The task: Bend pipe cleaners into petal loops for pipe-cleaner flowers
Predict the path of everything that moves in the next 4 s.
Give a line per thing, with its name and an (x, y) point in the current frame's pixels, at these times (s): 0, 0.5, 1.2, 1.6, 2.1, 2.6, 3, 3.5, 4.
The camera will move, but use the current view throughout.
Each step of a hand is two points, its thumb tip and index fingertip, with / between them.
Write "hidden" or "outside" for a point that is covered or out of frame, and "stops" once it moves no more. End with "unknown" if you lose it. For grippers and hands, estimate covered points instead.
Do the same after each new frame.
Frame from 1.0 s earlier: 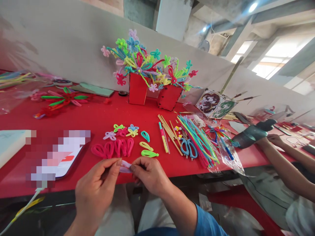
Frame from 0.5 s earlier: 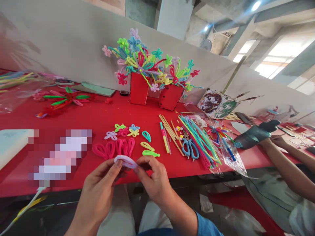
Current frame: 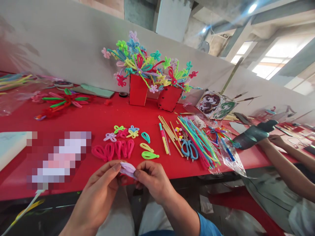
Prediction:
lavender pipe-cleaner petal loop: (128, 169) (132, 166) (133, 170) (134, 170) (132, 162) (129, 167) (128, 170) (126, 169) (130, 170)
left hand: (122, 164)/(124, 163) (124, 163)/(127, 160) (128, 169)/(126, 166) (130, 169)/(127, 171) (128, 163)/(127, 163) (131, 169)/(130, 165) (129, 171)/(126, 169) (125, 170)/(123, 168) (121, 168)/(121, 167)
right hand: (134, 171)/(136, 176) (138, 167)/(139, 172) (139, 170)/(141, 175) (140, 168)/(143, 174) (142, 165)/(144, 173) (136, 172)/(137, 181) (133, 184)/(133, 189) (133, 181)/(134, 187) (139, 179)/(138, 185)

